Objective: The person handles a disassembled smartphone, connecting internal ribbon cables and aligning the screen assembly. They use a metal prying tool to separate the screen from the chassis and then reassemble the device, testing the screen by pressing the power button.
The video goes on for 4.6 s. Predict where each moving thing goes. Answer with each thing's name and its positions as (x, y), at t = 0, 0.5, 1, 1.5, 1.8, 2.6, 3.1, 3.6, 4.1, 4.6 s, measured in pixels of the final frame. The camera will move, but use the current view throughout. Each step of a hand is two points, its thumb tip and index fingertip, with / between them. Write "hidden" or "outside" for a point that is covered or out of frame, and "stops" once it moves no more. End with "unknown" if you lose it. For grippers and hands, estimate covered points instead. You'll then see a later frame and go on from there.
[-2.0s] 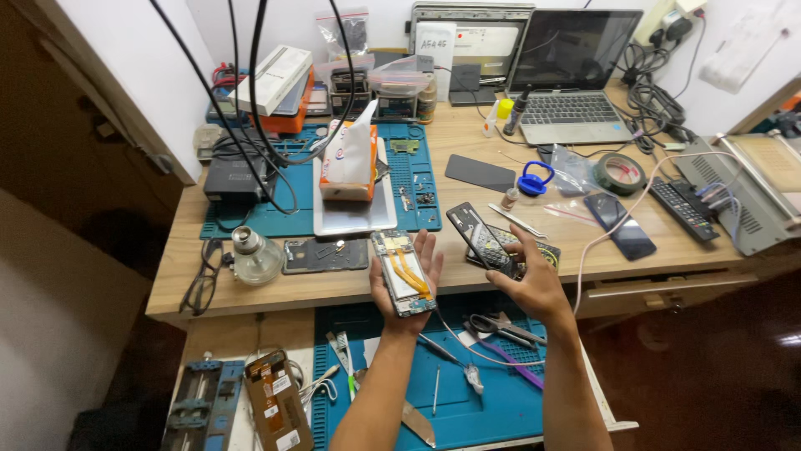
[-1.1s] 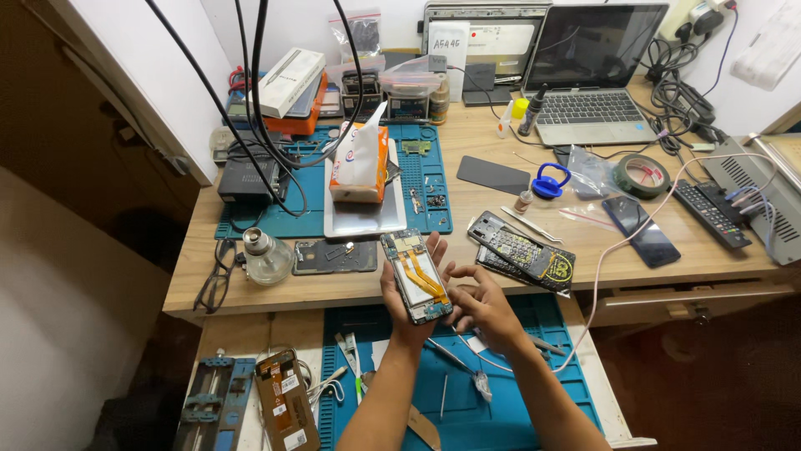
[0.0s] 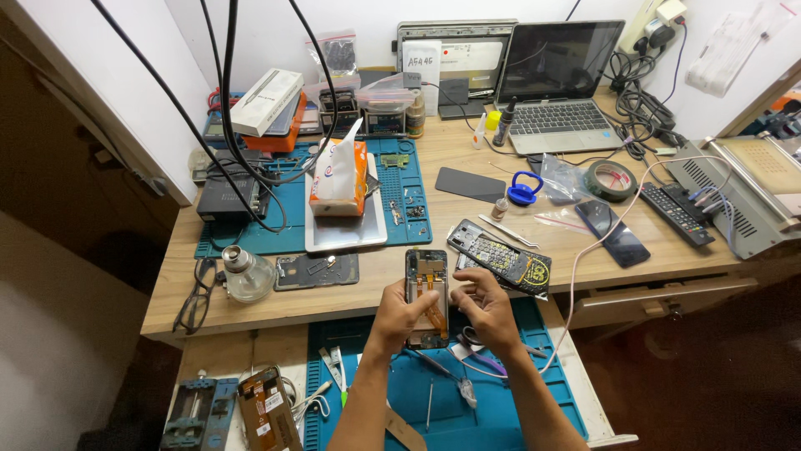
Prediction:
opened smartphone with orange ribbon cables: (427, 298) (438, 305) (438, 307) (439, 307) (438, 305) (432, 303) (396, 278) (404, 275) (406, 276) (413, 277)
left hand: (441, 289)/(440, 292) (452, 299)/(449, 305) (453, 303)/(449, 309) (455, 304)/(449, 312) (453, 299)/(448, 306) (446, 294)/(443, 292) (405, 270)/(401, 260) (410, 271)/(405, 257) (415, 274)/(408, 256) (419, 275)/(414, 258)
right hand: (456, 292)/(456, 274) (454, 291)/(451, 283) (456, 292)/(454, 283) (453, 295)/(456, 287) (456, 293)/(457, 286) (455, 290)/(454, 265) (438, 303)/(434, 286) (448, 294)/(444, 283) stops

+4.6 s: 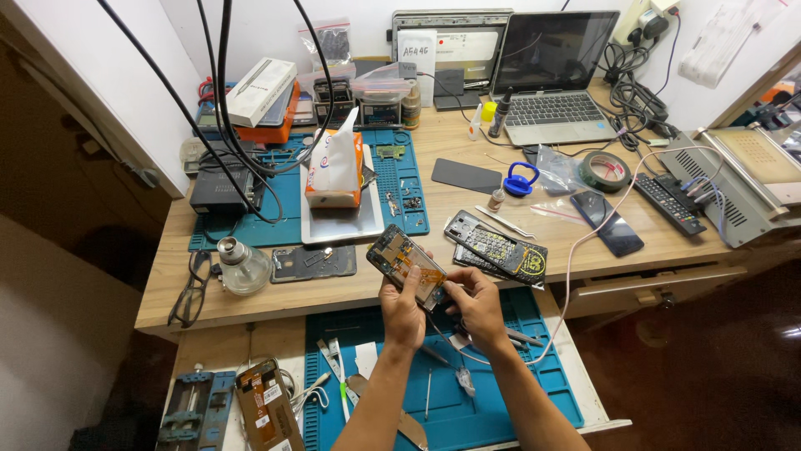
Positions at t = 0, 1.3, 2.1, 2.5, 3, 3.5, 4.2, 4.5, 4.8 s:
opened smartphone with orange ribbon cables: (411, 268) (409, 269) (413, 275) (418, 281) (416, 281) (437, 294) (408, 271) stops
left hand: (417, 266)/(412, 249) (419, 266)/(412, 249) (418, 268)/(413, 253) (422, 272)/(418, 257) (389, 263)/(422, 258) (420, 272)/(441, 265) (429, 272)/(399, 247) (433, 274)/(407, 250) (433, 274)/(406, 250)

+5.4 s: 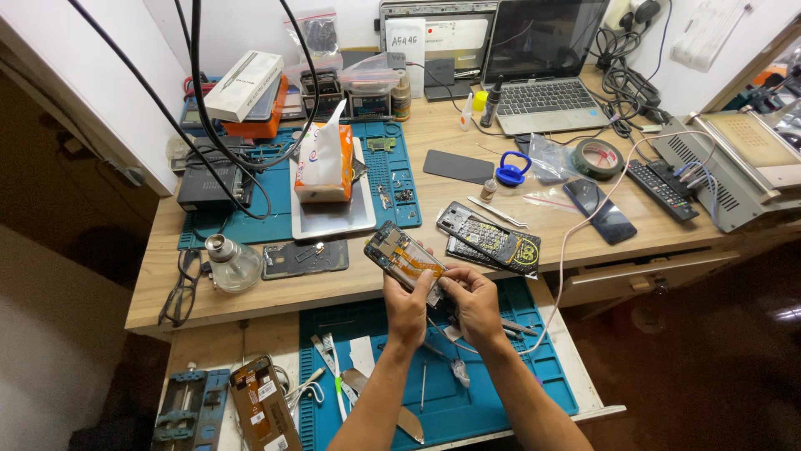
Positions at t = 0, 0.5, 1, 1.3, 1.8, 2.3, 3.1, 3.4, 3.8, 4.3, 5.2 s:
opened smartphone with orange ribbon cables: (407, 263) (405, 262) (406, 258) (404, 259) (403, 258) (406, 256) (407, 257) (407, 259) (406, 256) (405, 256) (422, 258)

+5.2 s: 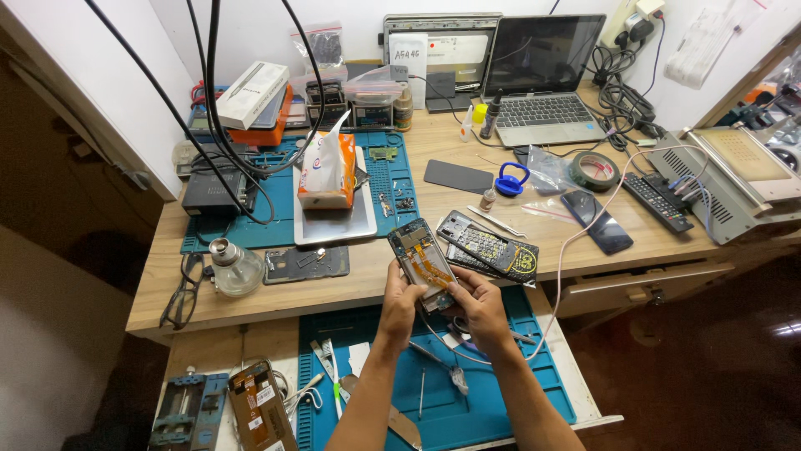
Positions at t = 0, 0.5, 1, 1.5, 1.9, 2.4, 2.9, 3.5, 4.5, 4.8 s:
right hand: (451, 285)/(449, 265) (462, 276)/(447, 264) (453, 288)/(447, 262) (452, 292)/(446, 284) (454, 291)/(442, 279) (453, 301)/(445, 291) stops

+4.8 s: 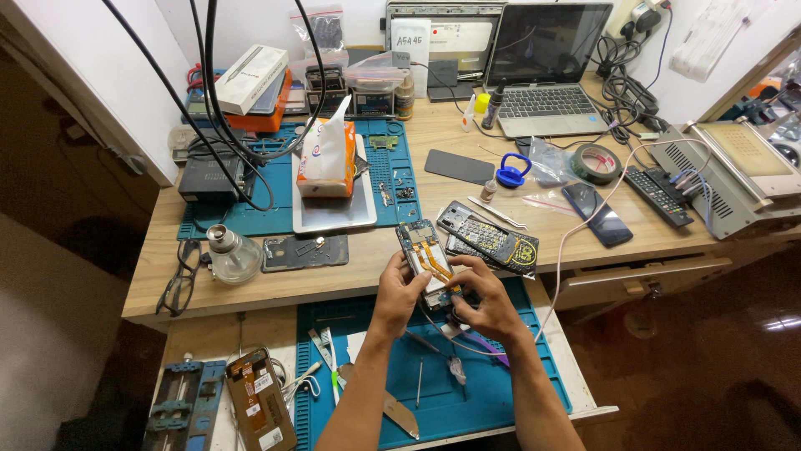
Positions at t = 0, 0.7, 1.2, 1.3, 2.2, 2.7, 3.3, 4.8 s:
opened smartphone with orange ribbon cables: (425, 264) (415, 254) (421, 255) (422, 254) (420, 259) (405, 271) (399, 256) (418, 242)
left hand: (431, 271)/(422, 248) (419, 261)/(405, 243) (423, 266)/(408, 240) (424, 266)/(404, 239) (412, 269)/(387, 242) (389, 290)/(380, 271) (389, 288)/(380, 274) (405, 246)/(402, 237)
right hand: (453, 298)/(446, 288) (469, 273)/(468, 251) (453, 279)/(449, 260) (452, 279)/(450, 260) (444, 280)/(442, 265) (441, 273)/(440, 256) (459, 258)/(470, 247) (437, 278)/(450, 259)

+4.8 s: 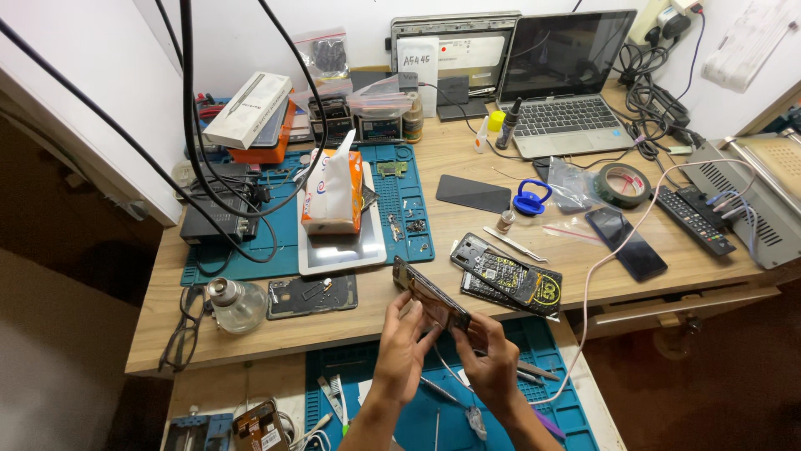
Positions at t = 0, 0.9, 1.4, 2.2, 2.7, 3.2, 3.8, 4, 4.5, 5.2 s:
opened smartphone with orange ribbon cables: (432, 296) (414, 299) (422, 311) (426, 316) stops
left hand: (418, 305)/(415, 288) (393, 304)/(420, 290) (398, 316)/(425, 299) (405, 321)/(431, 301) (404, 321)/(432, 301) (404, 320)/(430, 303) (405, 321)/(432, 301) (406, 321)/(432, 303) (406, 321)/(434, 305) (402, 321)/(428, 302)
right hand: (454, 334)/(467, 314) (427, 357)/(432, 328) (445, 277)/(438, 257) (448, 269)/(444, 264) (447, 274)/(439, 269) (436, 279)/(443, 272) (434, 280)/(446, 271) (433, 286)/(436, 267) (438, 285)/(436, 269) (448, 280)/(434, 270)

